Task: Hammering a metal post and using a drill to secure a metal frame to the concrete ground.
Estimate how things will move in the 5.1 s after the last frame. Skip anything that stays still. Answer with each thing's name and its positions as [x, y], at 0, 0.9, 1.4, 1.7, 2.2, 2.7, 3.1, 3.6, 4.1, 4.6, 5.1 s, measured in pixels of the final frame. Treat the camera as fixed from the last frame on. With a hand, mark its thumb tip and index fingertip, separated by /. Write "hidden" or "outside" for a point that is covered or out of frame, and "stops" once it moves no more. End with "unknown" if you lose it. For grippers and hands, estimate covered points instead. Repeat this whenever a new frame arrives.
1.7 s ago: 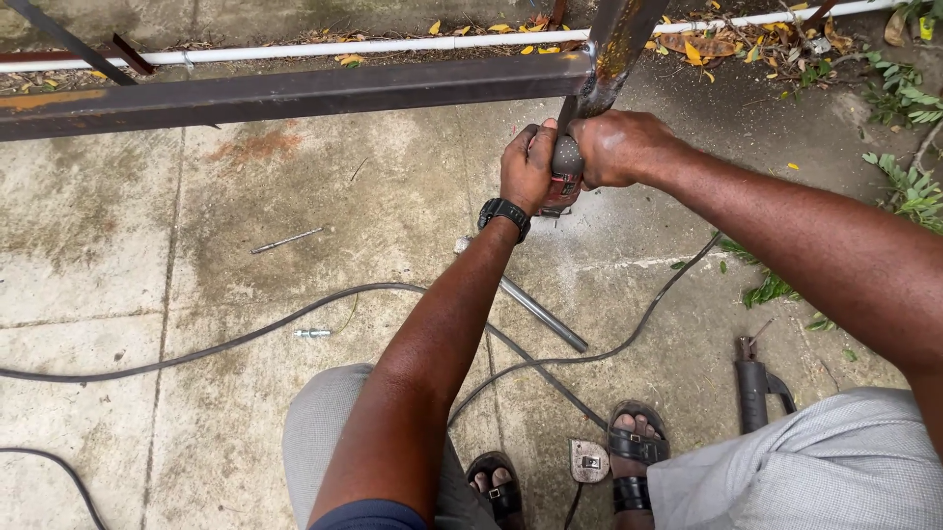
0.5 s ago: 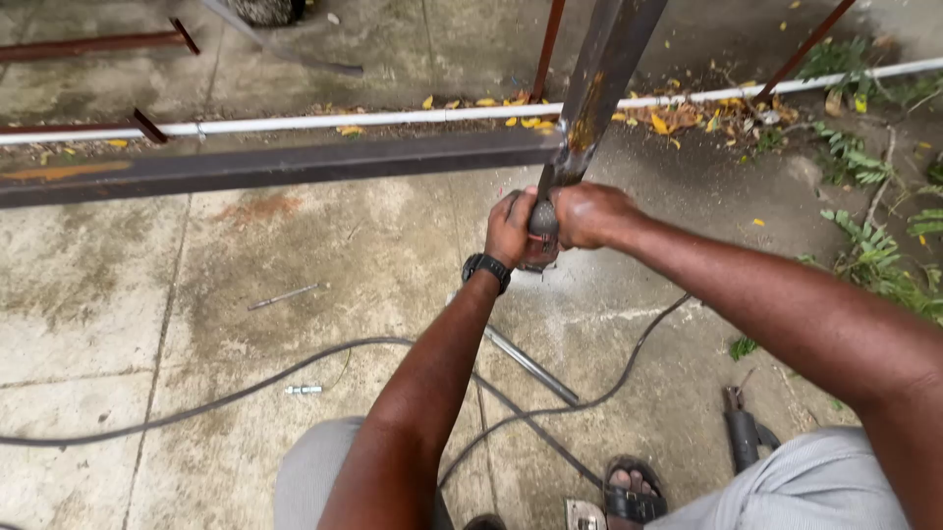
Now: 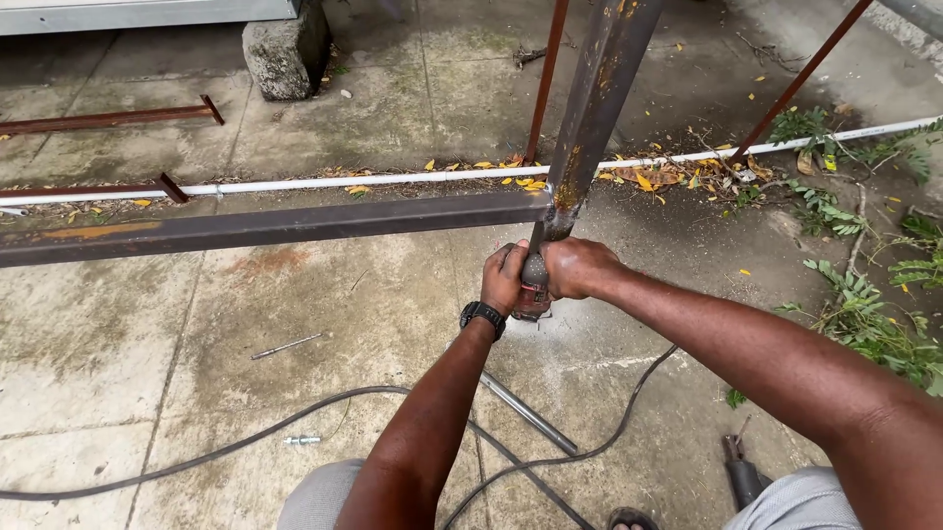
red and gray hammer drill: [533, 289] [532, 287] [536, 283] [566, 228] [300, 419] outside outside stops
silver anchor bolt: [302, 440] [302, 440] [302, 440] [302, 440] [302, 440] [302, 440] [296, 433] [448, 304] [594, 262] [562, 283] [495, 290]
steel-handled hammer: [519, 406] [519, 406] [519, 406] [519, 406] [519, 406] [519, 406] [519, 406] [519, 406] [519, 406] [519, 406] [503, 389]
left hand: [523, 243]/[532, 257] [523, 242]/[530, 256] [520, 220]/[528, 234] [534, 113]/[529, 133] [408, 436]/[367, 420] [325, 514]/[295, 513] [285, 448]/[281, 432] [440, 311]/[441, 289] [548, 238]/[584, 276] [544, 285]/[543, 280] [502, 298]/[497, 292]
right hand: [559, 297]/[556, 269] [560, 296]/[558, 269] [560, 286]/[564, 264] [583, 237]/[569, 188] [594, 444]/[559, 378] [647, 399]/[624, 360] [631, 395]/[609, 357] [469, 319]/[463, 318] [595, 285]/[581, 294] [566, 304]/[554, 310] [511, 423]/[530, 395]

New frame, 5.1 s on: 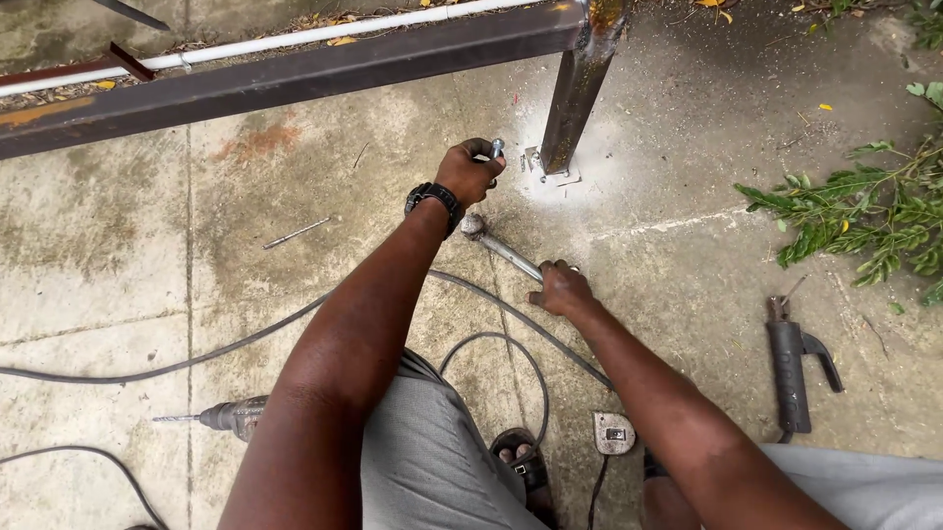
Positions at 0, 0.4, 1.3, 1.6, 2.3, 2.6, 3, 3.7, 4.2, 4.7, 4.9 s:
silver anchor bolt: [497, 150] [491, 136] [528, 167] [528, 168] [527, 171] [527, 171] [525, 168] [526, 171] [527, 173] [535, 176] [535, 176]
steel-handled hammer: [516, 259] [557, 247] [633, 265] [631, 267] [615, 252] [598, 212] [569, 234] [562, 215] [659, 242] [597, 173] [762, 277]
left hand: [504, 159]/[499, 152] [508, 161]/[492, 131] [523, 176]/[520, 166] [525, 181]/[528, 171] [530, 187]/[527, 178] [532, 186]/[528, 182] [531, 188]/[529, 184] [526, 192]/[530, 181] [524, 198]/[529, 183] [474, 193]/[474, 179] [483, 194]/[482, 182]
right hand: [525, 292]/[545, 263] [565, 278]/[580, 294] [613, 280]/[618, 301] [609, 279]/[615, 302] [614, 263]/[600, 287] [592, 237]/[588, 259] [569, 251]/[571, 274] [571, 240]/[570, 256] [603, 249]/[593, 245] [597, 220]/[584, 239] [669, 268]/[650, 221]

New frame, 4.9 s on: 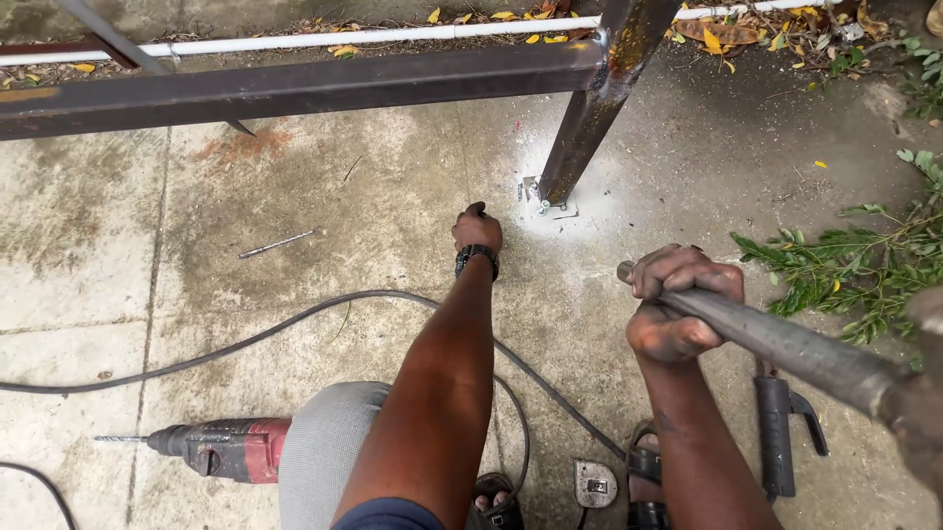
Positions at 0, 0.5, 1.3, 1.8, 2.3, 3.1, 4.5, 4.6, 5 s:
steel-handled hammer: [796, 353] [624, 219] [626, 219] [573, 253] [846, 287] [842, 240] [571, 252] [595, 234] [885, 329]
left hand: [484, 218]/[483, 205] [471, 198]/[469, 187] [569, 107]/[559, 98] [486, 15]/[457, 25] [472, 18]/[453, 29] stops
right hand: [701, 337]/[679, 280] [624, 271]/[606, 293] [623, 280]/[603, 295] [581, 270]/[581, 291] [763, 313]/[727, 263] [737, 294]/[698, 260] [587, 295]/[581, 325] [606, 295]/[593, 320] [871, 373]/[809, 266]

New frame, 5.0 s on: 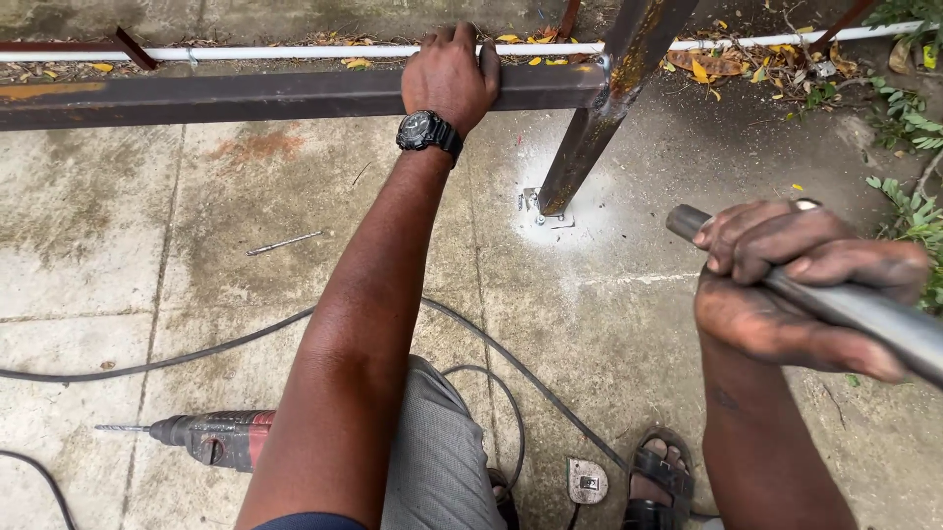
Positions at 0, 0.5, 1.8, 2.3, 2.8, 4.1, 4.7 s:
steel-handled hammer: [847, 306] [607, 244] [766, 360] [644, 211] [557, 265] [775, 206] [526, 311]
right hand: [836, 343]/[784, 255] [610, 285]/[593, 311] [671, 335]/[652, 287] [641, 285]/[620, 299] [573, 300]/[580, 324] [711, 274]/[666, 263] [548, 348]/[566, 371]

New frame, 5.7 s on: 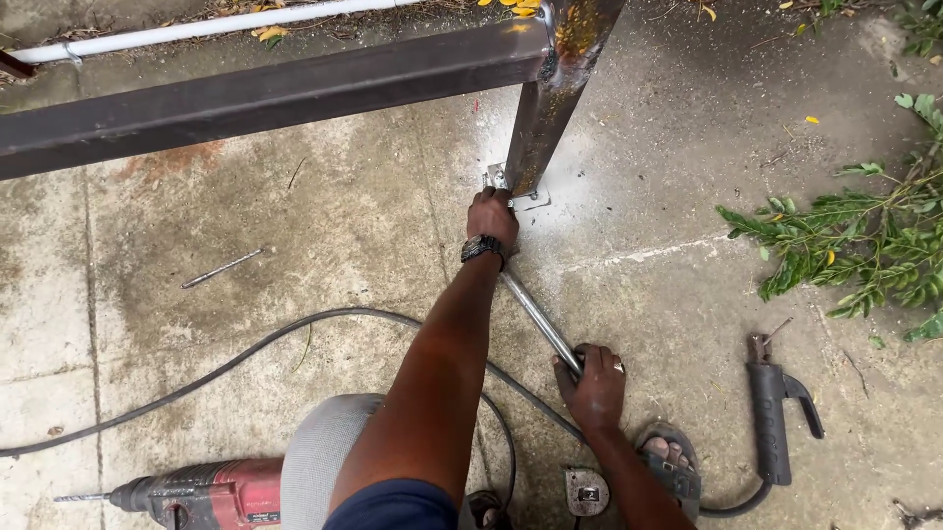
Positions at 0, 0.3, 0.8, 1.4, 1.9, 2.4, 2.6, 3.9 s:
steel-handled hammer: [533, 312] [532, 307] [535, 311] [534, 309] [532, 305] [542, 325] [556, 393] [556, 393]
black welding electrode holder: [769, 417] [769, 417] [769, 417] [769, 417] [769, 417] [769, 417] [769, 417] [777, 335]
left hand: [507, 210]/[503, 199] [516, 216]/[502, 205] [516, 211]/[496, 196] [517, 210]/[498, 198] [520, 206]/[498, 206] [506, 205]/[501, 199] [497, 203]/[499, 195] [365, 10]/[337, 34]
right hand: [556, 360]/[579, 352] [559, 360]/[584, 356] [556, 359]/[582, 355] [558, 360]/[584, 354] [558, 359]/[584, 355] [568, 383]/[588, 352] [643, 372]/[649, 336] [726, 329]/[780, 297]

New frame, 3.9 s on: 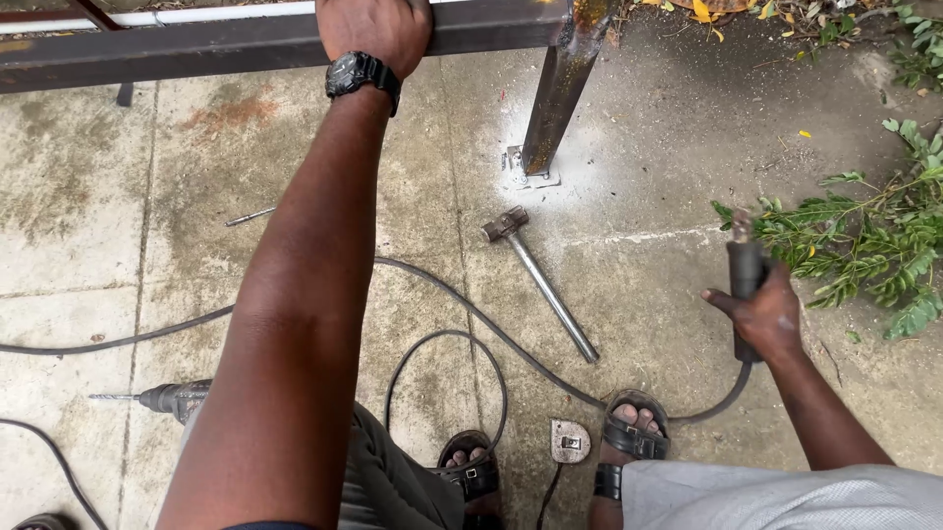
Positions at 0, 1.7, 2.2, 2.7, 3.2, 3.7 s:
black welding electrode holder: [747, 291] hidden hidden hidden [640, 234] [678, 245]

